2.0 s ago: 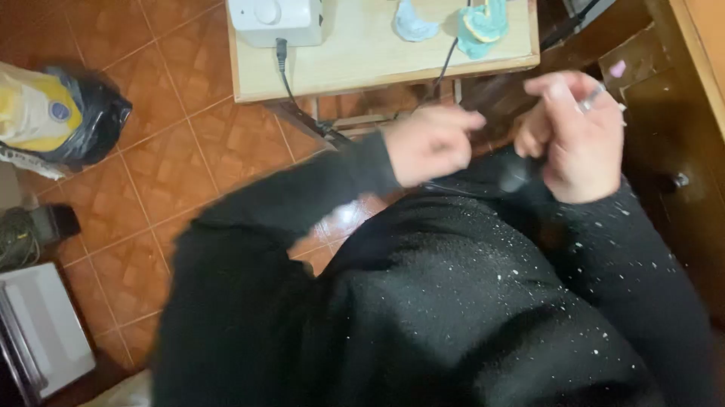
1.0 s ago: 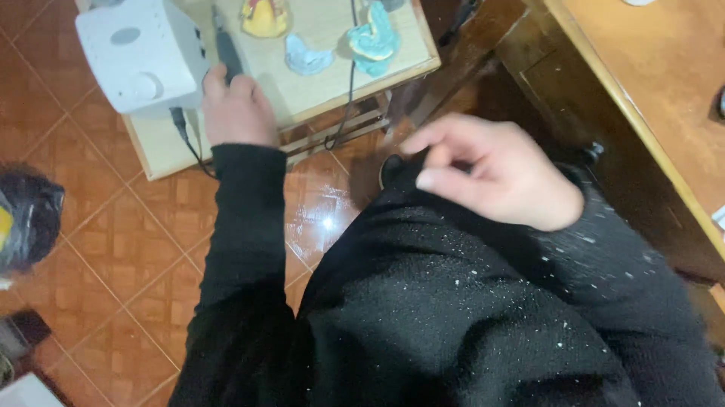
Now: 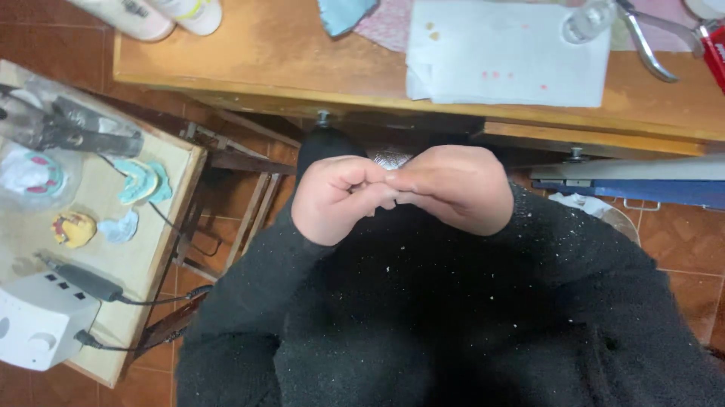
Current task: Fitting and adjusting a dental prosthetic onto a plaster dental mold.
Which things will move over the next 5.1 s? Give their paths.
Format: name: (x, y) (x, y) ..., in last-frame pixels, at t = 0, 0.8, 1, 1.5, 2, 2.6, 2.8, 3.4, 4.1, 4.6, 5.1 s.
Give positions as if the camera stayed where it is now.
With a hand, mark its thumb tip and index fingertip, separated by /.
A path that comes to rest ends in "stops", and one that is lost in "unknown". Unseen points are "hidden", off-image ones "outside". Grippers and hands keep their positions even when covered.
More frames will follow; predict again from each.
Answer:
blue plaster dental mold: (346, 14) (346, 14) (345, 13) (344, 6) (348, 22) (353, 12) (359, 13) (353, 27) (384, 22) (384, 17) (431, 48)
small ivory prosthetic tooth: (434, 36) (434, 36) (434, 36) (434, 36) (434, 36) (434, 36) (434, 36) (434, 36) hidden hidden (533, 40)
left hand: (388, 189)/(392, 189) (307, 16)/outside (315, 1)/(294, 14) (362, 29)/outside (362, 58)/outside (363, 54)/outside (369, 46)/outside (370, 53)/(346, 23) (416, 45)/outside (412, 51)/outside (446, 85)/outside
right hand: (401, 205)/(389, 182) (509, 49)/(503, 44) (511, 50)/(500, 42) (510, 54)/(508, 52) (512, 48)/(513, 42) (504, 56)/(500, 44) (508, 55)/(504, 38) (502, 66)/(503, 58) (472, 58)/(473, 57) (497, 45)/(501, 43) (535, 47)/(551, 42)

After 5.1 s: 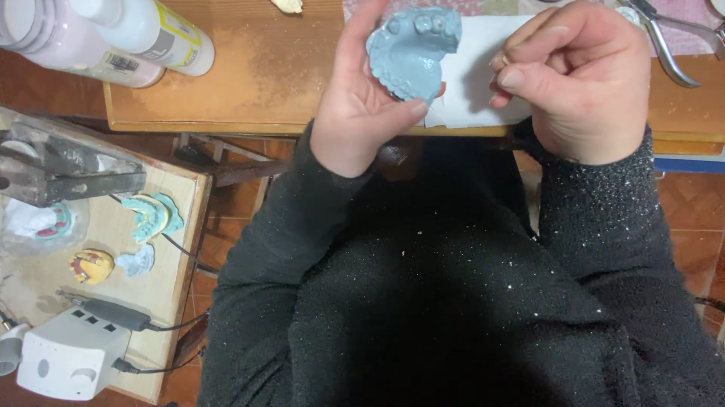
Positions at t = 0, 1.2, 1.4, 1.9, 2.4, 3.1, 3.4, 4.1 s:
blue plaster dental mold: (412, 53) (435, 80) (435, 85) (433, 93) (439, 97) (444, 106) stops
small ivory prosthetic tooth: (503, 60) (489, 51) (482, 54) (465, 62) (449, 69) (462, 86) (446, 94) (439, 86)
left hand: (417, 107)/(378, 8) (441, 129)/(425, 42) (447, 130)/(433, 44) (447, 135)/(438, 49) (446, 147)/(434, 51) (451, 149)/(446, 59) (443, 114)/(447, 80) (427, 93)/(437, 61)
right hand: (509, 65)/(527, 57) (497, 64)/(508, 41) (482, 77)/(491, 62) (475, 96)/(479, 69) (450, 82)/(463, 55) (463, 97)/(472, 73) (455, 102)/(458, 79) (442, 95)/(477, 74)

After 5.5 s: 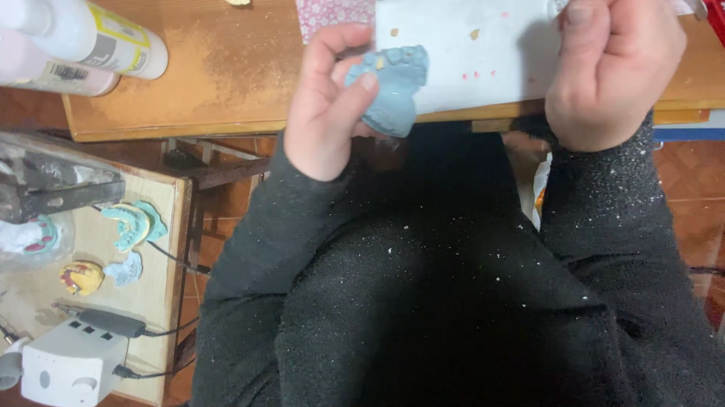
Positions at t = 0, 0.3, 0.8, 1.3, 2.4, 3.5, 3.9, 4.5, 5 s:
blue plaster dental mold: (389, 88) (389, 82) (396, 93) (391, 111) (396, 113) (405, 110) (409, 106) (413, 107) (409, 103)
small ivory prosthetic tooth: (379, 62) (378, 56) (387, 69) (390, 78) hidden hidden (401, 76) (403, 71) (398, 68)
small ivory prosthetic tooth: (475, 34) (475, 34) (439, 50) (398, 68) hidden (439, 98) (454, 88) hidden hidden
left hand: (371, 82)/(365, 33) (369, 76)/(358, 24) (385, 93)/(389, 50) (396, 94)/(393, 71) (402, 90)/(396, 76) (395, 85)/(399, 64) (398, 86)/(395, 68) (401, 79)/(397, 66) (399, 75)/(391, 61)
right hand: (583, 2)/(568, 25) (498, 51)/(489, 30) (491, 49)/(491, 47) (426, 82)/(422, 74) (415, 84)/(422, 82) (431, 99)/(442, 82) (448, 87)/(455, 73) (414, 73)/(415, 59) (409, 71)/(407, 56)

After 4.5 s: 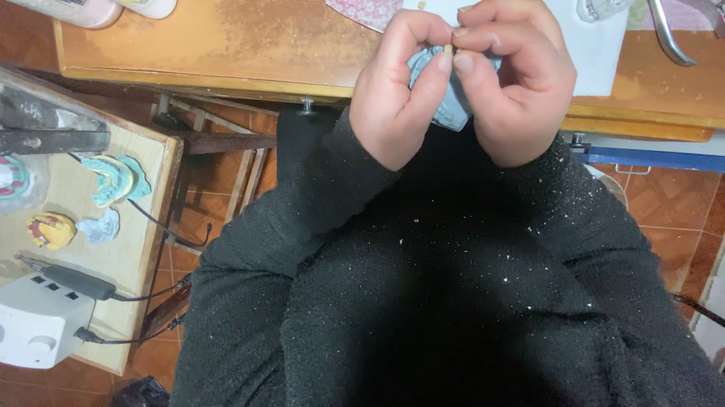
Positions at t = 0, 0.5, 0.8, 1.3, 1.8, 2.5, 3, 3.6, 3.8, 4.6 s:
blue plaster dental mold: (452, 90) (448, 85) (449, 88) (452, 84) (458, 82) (466, 95) stops
small ivory prosthetic tooth: (447, 50) (443, 45) (444, 45) (445, 44) (453, 50) (465, 61) (466, 68) (466, 74) stops
small ivory prosthetic tooth: hidden hidden hidden hidden (457, 50) (473, 60) (474, 68) stops
left hand: (444, 58)/(441, 44) (442, 53)/(437, 37) (440, 58)/(441, 41) (445, 56)/(445, 35) (451, 64)/(443, 41) (461, 73)/(455, 51) (463, 77)/(454, 61) (460, 82)/(454, 64) stops
right hand: (460, 53)/(466, 37) (455, 51)/(458, 33) (453, 51)/(453, 43) (456, 50)/(463, 37) (466, 53)/(468, 48) (478, 72)/(484, 49) (476, 73)/(486, 54) (474, 81)/(485, 62) (473, 83)/(485, 60) (482, 87)/(488, 61)

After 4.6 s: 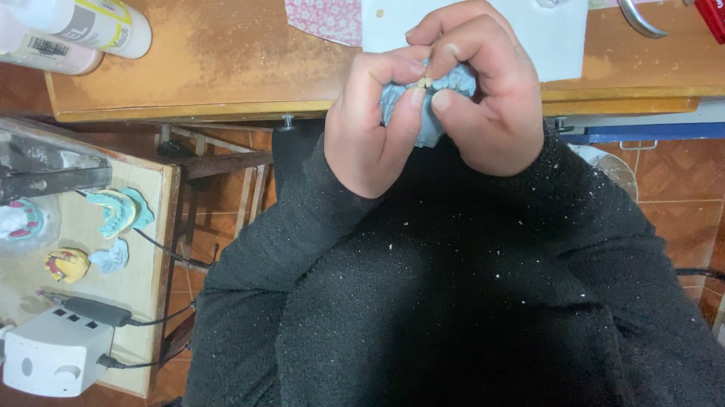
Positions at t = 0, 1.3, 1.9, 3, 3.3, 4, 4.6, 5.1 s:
blue plaster dental mold: (428, 103) (423, 104) (418, 102) (414, 92) (412, 83) (410, 67) (400, 46) (406, 50)
small ivory prosthetic tooth: (421, 83) (416, 82) (411, 77) (406, 65) (403, 48) (402, 27) (399, 27) (408, 56)
small ivory prosthetic tooth: (429, 81) (422, 82) (418, 76) (414, 64) (410, 46) (410, 24) (407, 27) (417, 51)
left hand: (418, 91)/(406, 73) (416, 93)/(402, 74) (408, 84)/(396, 67) (405, 92)/(393, 55) (401, 105)/(386, 41) (396, 94)/(378, 15) (399, 66)/(394, 19) (394, 77)/(386, 18)
right hand: (437, 94)/(437, 69) (429, 84)/(430, 67) (425, 82)/(423, 64) (427, 90)/(425, 41) (434, 64)/(435, 31) (438, 49)/(442, 13) (407, 59)/(424, 12) (412, 74)/(428, 24)

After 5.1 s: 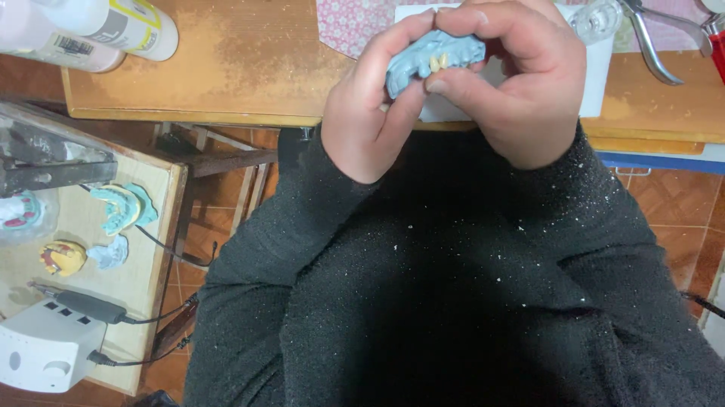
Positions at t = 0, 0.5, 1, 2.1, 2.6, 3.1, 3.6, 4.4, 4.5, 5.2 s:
blue plaster dental mold: (433, 59) (428, 61) (421, 63) (421, 69) (419, 69) (418, 71) (414, 71) (415, 71) (415, 71) (421, 65)
left hand: (417, 84)/(416, 27) (422, 89)/(418, 31) (427, 88)/(419, 33) (429, 93)/(422, 40) (429, 94)/(422, 41) (428, 95)/(421, 41) (429, 93)/(423, 42) (426, 92)/(422, 41) (428, 92)/(422, 42) (422, 86)/(412, 34)
right hand: (436, 83)/(457, 35) (434, 81)/(460, 49) (436, 82)/(450, 58) (438, 84)/(449, 67) (433, 80)/(448, 62) (432, 83)/(447, 61) (435, 84)/(441, 63) (431, 82)/(442, 59) (432, 81)/(444, 58) (429, 90)/(466, 62)

